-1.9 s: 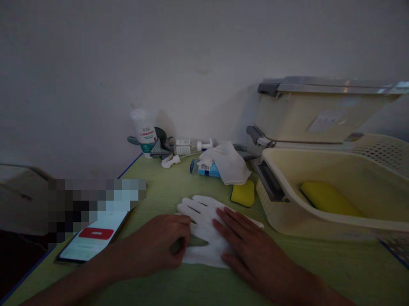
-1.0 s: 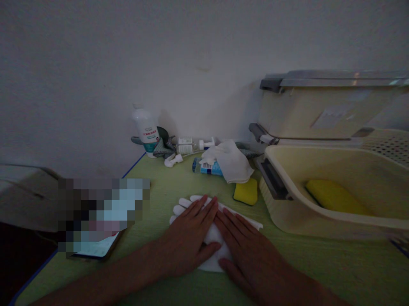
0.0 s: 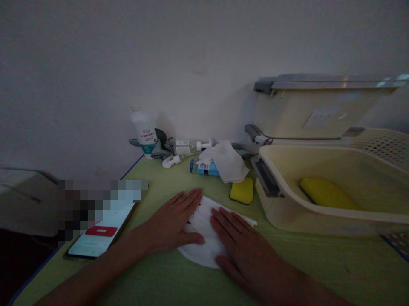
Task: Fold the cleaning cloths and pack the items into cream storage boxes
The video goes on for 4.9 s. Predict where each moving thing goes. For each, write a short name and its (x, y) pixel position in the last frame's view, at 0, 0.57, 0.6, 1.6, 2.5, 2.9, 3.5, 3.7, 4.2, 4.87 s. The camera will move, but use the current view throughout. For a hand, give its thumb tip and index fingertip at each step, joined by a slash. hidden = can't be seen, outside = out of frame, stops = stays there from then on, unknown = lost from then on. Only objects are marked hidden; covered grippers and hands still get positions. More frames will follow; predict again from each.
white fabric glove: (206, 229) (206, 231) (205, 231) (206, 231) (207, 231) (206, 232) (205, 230) (205, 230) (215, 237) (212, 229)
left hand: (202, 240)/(202, 196) (188, 196)/(191, 198) (188, 196)/(190, 198) (186, 193)/(188, 196) (203, 199)/(204, 200) (204, 196)/(204, 199) (203, 197)/(200, 196) (203, 197)/(194, 192) (214, 217)/(218, 199) (211, 239)/(215, 206)
right hand: (218, 257)/(209, 221) (218, 255)/(207, 220) (217, 255)/(207, 220) (217, 255)/(207, 222) (219, 256)/(209, 222) (217, 265)/(207, 226) (217, 262)/(207, 226) (217, 261)/(207, 227) (223, 240)/(213, 216) (224, 244)/(216, 213)

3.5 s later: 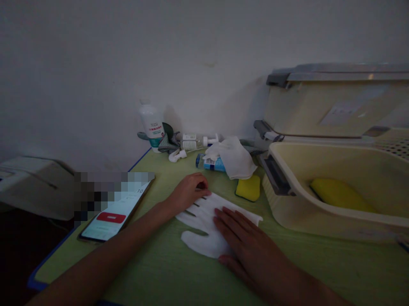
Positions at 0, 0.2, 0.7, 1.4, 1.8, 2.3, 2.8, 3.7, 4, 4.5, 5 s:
white fabric glove: (210, 224) (210, 224) (220, 232) (217, 224) (215, 223) (211, 222) (212, 223) (215, 220) stops
left hand: (209, 192)/(206, 191) (208, 192)/(200, 187) (220, 212)/(223, 194) (216, 234)/(221, 202) (205, 226)/(210, 196) (185, 195)/(190, 197) (196, 213)/(205, 199) (196, 251)/(206, 236) (188, 231)/(193, 240) (189, 244)/(201, 245) (194, 244)/(201, 242)
right hand: (221, 256)/(212, 221) (221, 255)/(212, 221) (228, 235)/(218, 211) (229, 239)/(221, 208) (227, 241)/(221, 210) (227, 242)/(220, 210) (227, 241)/(221, 210) (224, 262)/(216, 250) (225, 265)/(215, 251) (224, 261)/(215, 250) (228, 248)/(219, 249)

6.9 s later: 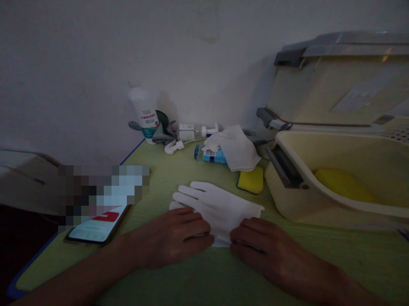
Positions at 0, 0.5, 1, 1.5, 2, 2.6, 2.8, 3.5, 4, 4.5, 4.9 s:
left hand: (208, 238)/(206, 241) (207, 235)/(199, 244) (197, 247)/(204, 251) (205, 239)/(211, 238) (201, 246)/(215, 212) (195, 224)/(201, 227) (196, 224)/(199, 227) (206, 211)/(213, 197) (213, 235)/(218, 197) (208, 236)/(212, 194) (195, 240)/(203, 241)
right hand: (235, 248)/(234, 254) (234, 249)/(236, 255) (245, 255)/(235, 260) (232, 246)/(219, 244) (234, 246)/(219, 231) (235, 244)/(220, 225) (235, 245)/(220, 226) (240, 223)/(223, 215) (224, 236)/(218, 202) (224, 240)/(219, 204) (232, 244)/(221, 236)

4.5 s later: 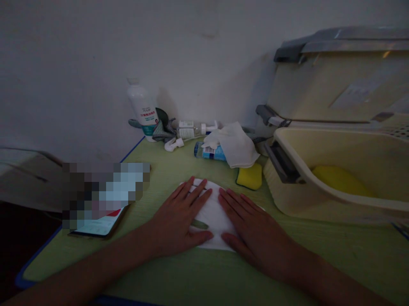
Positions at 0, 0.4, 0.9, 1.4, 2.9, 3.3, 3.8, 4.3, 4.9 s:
white fabric glove: (216, 215) (215, 213) (218, 212) (218, 212) (230, 212) (228, 212) (225, 212) (225, 213) (227, 218)
left hand: (208, 231)/(212, 190) (194, 233)/(202, 234) (188, 240)/(202, 240) (182, 235)/(193, 240) (220, 210)/(226, 201) (214, 209)/(220, 199) (203, 212)/(214, 204) (204, 212)/(216, 204) (216, 213)/(222, 203)
right hand: (224, 234)/(218, 199) (230, 237)/(220, 229) (226, 244)/(226, 250) (226, 251)/(216, 236) (230, 253)/(228, 251) (230, 250)/(228, 251) (230, 249)/(228, 251) (237, 244)/(230, 244) (250, 232)/(239, 233)

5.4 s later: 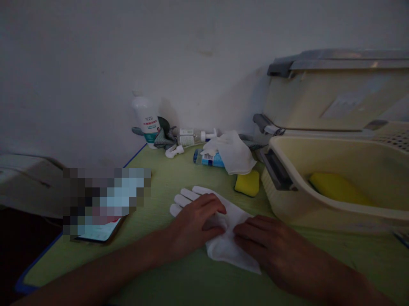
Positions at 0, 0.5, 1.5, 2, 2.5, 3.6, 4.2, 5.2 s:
white fabric glove: (225, 231) (224, 233) (220, 249) (222, 252) (216, 219) (211, 208) (210, 205) (216, 207)
left hand: (222, 227)/(225, 219) (209, 250)/(223, 255) (199, 272)/(217, 256) (199, 251)/(216, 255) (202, 230)/(205, 219) (202, 209)/(196, 204) (193, 205)/(197, 189) (196, 212)/(216, 197)
right hand: (247, 241)/(234, 245) (249, 272)/(238, 276) (254, 277)/(232, 284) (246, 267)/(237, 264) (235, 222)/(228, 209) (233, 212)/(221, 202) (231, 212)/(218, 202) (230, 223)/(219, 202)

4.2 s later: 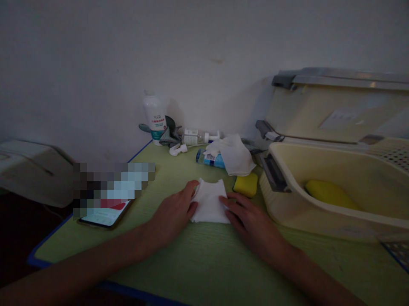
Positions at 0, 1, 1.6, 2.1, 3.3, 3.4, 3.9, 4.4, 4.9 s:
white fabric glove: (210, 202) (215, 204) (217, 203) (228, 229) (216, 226) (216, 226) (217, 226) (222, 224) (221, 224)
left hand: (193, 201)/(198, 186) (195, 208)/(215, 195) (208, 224)/(218, 198) (219, 216)/(221, 215) (192, 208)/(211, 203) (192, 210)/(211, 208) (194, 219)/(210, 223) (210, 227)/(211, 227) (200, 222)/(205, 227)
right hand: (229, 210)/(217, 200) (227, 220)/(218, 200) (235, 210)/(222, 203) (238, 197)/(238, 196) (244, 223)/(232, 226) (244, 222)/(233, 226) (235, 228)/(231, 224) (240, 225)/(233, 213) (240, 225)/(232, 214)

